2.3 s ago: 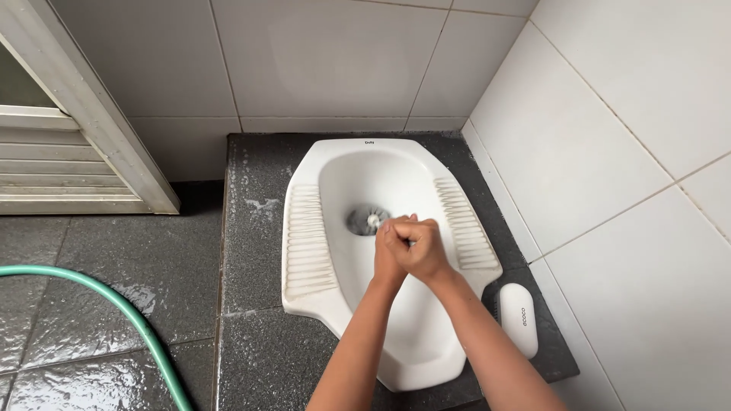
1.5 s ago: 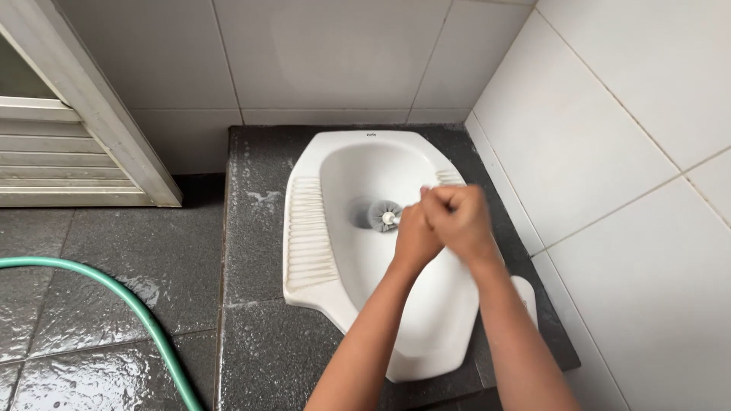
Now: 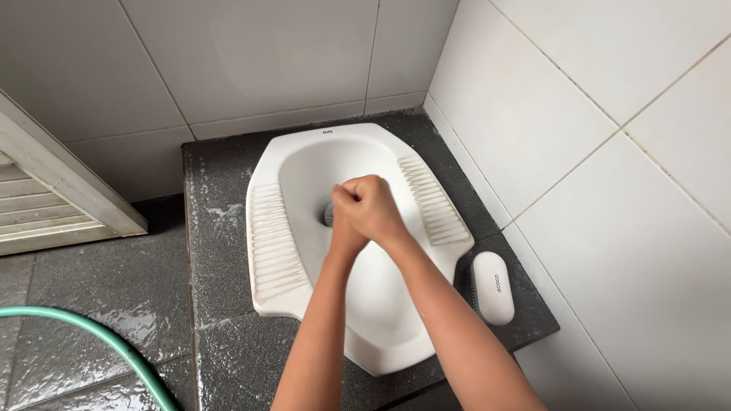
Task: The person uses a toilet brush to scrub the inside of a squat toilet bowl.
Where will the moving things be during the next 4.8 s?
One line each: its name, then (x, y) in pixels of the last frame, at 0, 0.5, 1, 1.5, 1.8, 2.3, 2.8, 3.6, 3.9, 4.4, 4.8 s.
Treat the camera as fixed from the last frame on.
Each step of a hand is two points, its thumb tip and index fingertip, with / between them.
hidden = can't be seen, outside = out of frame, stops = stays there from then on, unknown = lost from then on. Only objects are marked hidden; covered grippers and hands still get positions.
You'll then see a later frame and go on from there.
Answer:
white and gray toilet brush: (329, 213) (330, 212) (331, 211) (348, 221) (350, 216) (347, 219) (349, 220) (335, 210) (338, 214) (337, 219) (337, 213)
left hand: (375, 203)/(369, 203) (372, 209)/(366, 210) (380, 205)/(374, 207) (396, 218)/(396, 226) (409, 213)/(412, 219) (403, 217)/(407, 225) (404, 220)/(409, 226) (382, 206)/(386, 224) (391, 206)/(391, 227) (382, 210)/(382, 234) (382, 203)/(381, 229)
right hand: (339, 189)/(360, 213) (328, 194)/(352, 215) (341, 193)/(364, 214) (384, 188)/(397, 213) (410, 176)/(428, 206) (402, 187)/(422, 220) (408, 191)/(429, 225) (374, 198)/(390, 230) (378, 206)/(395, 236) (357, 219)/(381, 244) (355, 218)/(377, 240)

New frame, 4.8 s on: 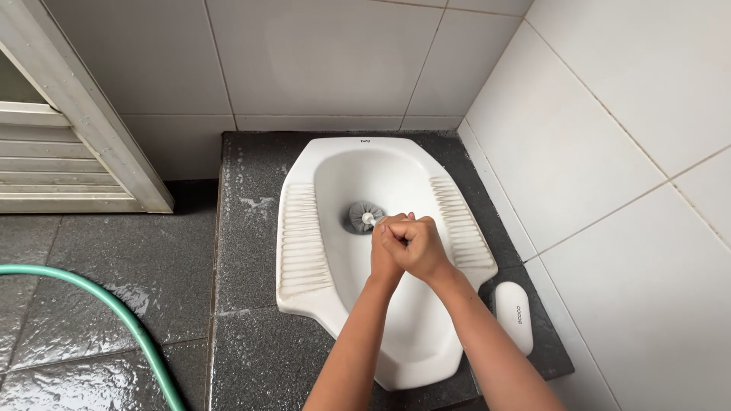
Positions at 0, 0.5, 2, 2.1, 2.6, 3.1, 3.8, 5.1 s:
white and gray toilet brush: (369, 219) (370, 223) (379, 223) (377, 225) (377, 226) (379, 227) stops
left hand: (413, 216)/(408, 241) (419, 215)/(415, 230) (432, 223)/(437, 229) (429, 225)/(434, 231) (428, 223)/(433, 233) (436, 232)/(440, 234) (427, 238)/(432, 243) (437, 236)/(442, 241)
right hand: (388, 226)/(406, 251) (379, 228)/(399, 245) (438, 185)/(440, 210) (434, 188)/(437, 211) (436, 191)/(444, 216) (451, 198)/(462, 224) (437, 209)/(449, 236) (455, 203)/(469, 236)

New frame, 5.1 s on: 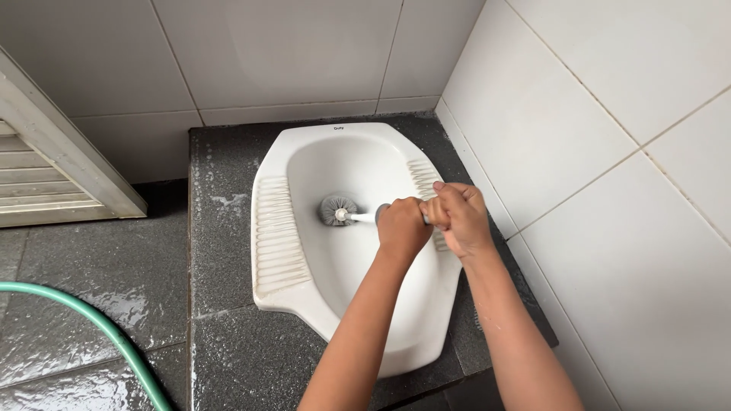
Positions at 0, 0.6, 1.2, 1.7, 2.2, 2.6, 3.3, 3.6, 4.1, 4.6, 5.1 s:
white and gray toilet brush: (359, 217) (356, 215) (356, 214) (360, 215) (360, 218) (354, 218) (361, 211) (349, 216) (353, 214) (359, 206) (360, 200)
left hand: (416, 219)/(422, 224) (413, 218)/(419, 222) (413, 216)/(418, 222) (416, 215)/(421, 222) (416, 215)/(412, 227) (409, 214)/(402, 219) (401, 215)/(391, 217) (398, 221)/(391, 225) (403, 222)/(396, 231) (412, 217)/(403, 225) (415, 212)/(409, 225)
right hand: (429, 185)/(445, 217) (424, 183)/(440, 215) (425, 182)/(439, 214) (419, 182)/(434, 212) (400, 186)/(413, 217) (376, 200)/(385, 224) (368, 209)/(393, 233) (358, 220)/(381, 239) (370, 221)/(395, 239) (374, 216)/(398, 238) (385, 205)/(407, 236)

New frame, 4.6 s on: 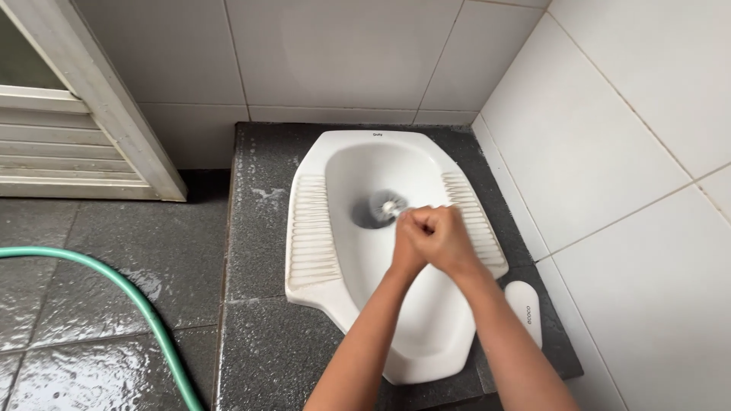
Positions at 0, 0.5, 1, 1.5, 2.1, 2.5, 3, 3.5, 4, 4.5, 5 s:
white and gray toilet brush: (391, 209) (393, 203) (384, 196) (386, 216) (393, 221) (386, 222) (383, 219) (391, 213) (397, 201) stops
left hand: (440, 226)/(430, 233) (444, 220)/(437, 232) (436, 208)/(431, 227) (440, 220)/(444, 230) (446, 225)/(446, 237) (444, 226)/(437, 232) (424, 226)/(417, 231) (427, 222)/(425, 227) (422, 218)/(419, 228) (431, 213)/(427, 230) (450, 215)/(439, 234)
right hand: (407, 220)/(429, 243) (419, 210)/(439, 241) (422, 202)/(439, 237) (454, 188)/(463, 225) (441, 195)/(448, 231) (418, 210)/(430, 235) (400, 223)/(418, 242) (400, 222)/(424, 243) (396, 223)/(420, 246) (410, 222)/(434, 247) (414, 226)/(437, 250)

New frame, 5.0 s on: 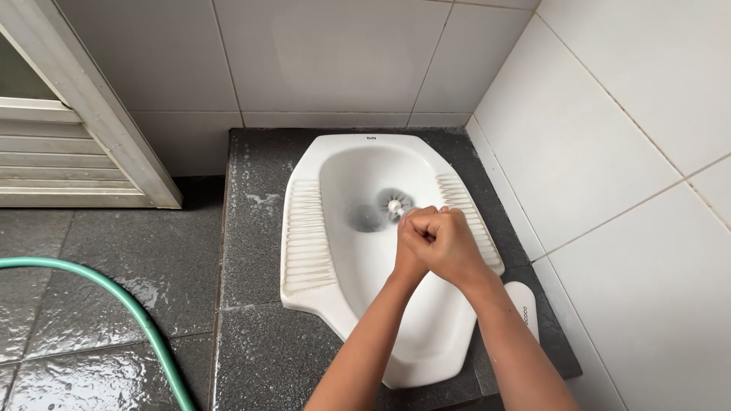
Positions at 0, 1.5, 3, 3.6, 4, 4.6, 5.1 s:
white and gray toilet brush: (395, 207) (377, 226) stops
left hand: (445, 216)/(434, 235) (432, 229)/(426, 238) (433, 241)/(439, 241) stops
right hand: (408, 228)/(431, 252) (419, 213)/(428, 237) (443, 210)/(457, 240) (451, 212)/(467, 246) (446, 209)/(459, 242) (440, 211)/(453, 245) (436, 212)/(448, 240)

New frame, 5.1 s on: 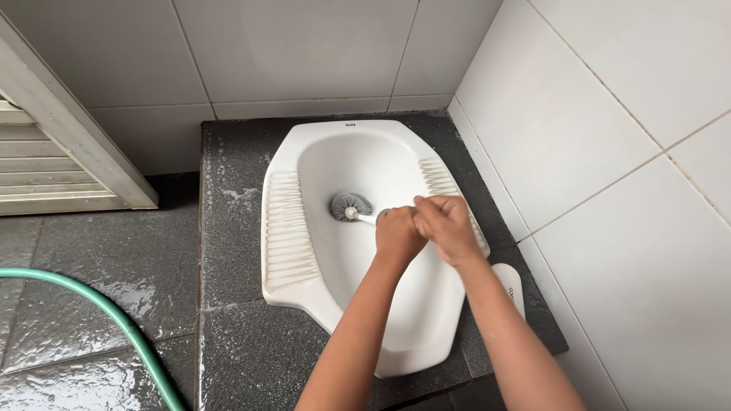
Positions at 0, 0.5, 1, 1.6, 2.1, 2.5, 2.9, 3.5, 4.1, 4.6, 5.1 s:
left hand: (417, 226)/(421, 228) (420, 219)/(417, 228) (435, 227)/(434, 229) (432, 230)/(432, 231) (429, 227)/(430, 228) (422, 226)/(422, 230) (398, 218)/(397, 232) (403, 215)/(399, 236) (408, 219)/(400, 237) (423, 216)/(422, 233) (418, 221)/(416, 231)
right hand: (416, 199)/(429, 227) (407, 196)/(415, 227) (443, 195)/(459, 225) (445, 203)/(465, 236) (441, 198)/(463, 238) (423, 204)/(440, 243) (379, 215)/(401, 244) (377, 226)/(399, 251) (379, 225)/(398, 247) (412, 202)/(423, 232) (406, 199)/(418, 228)

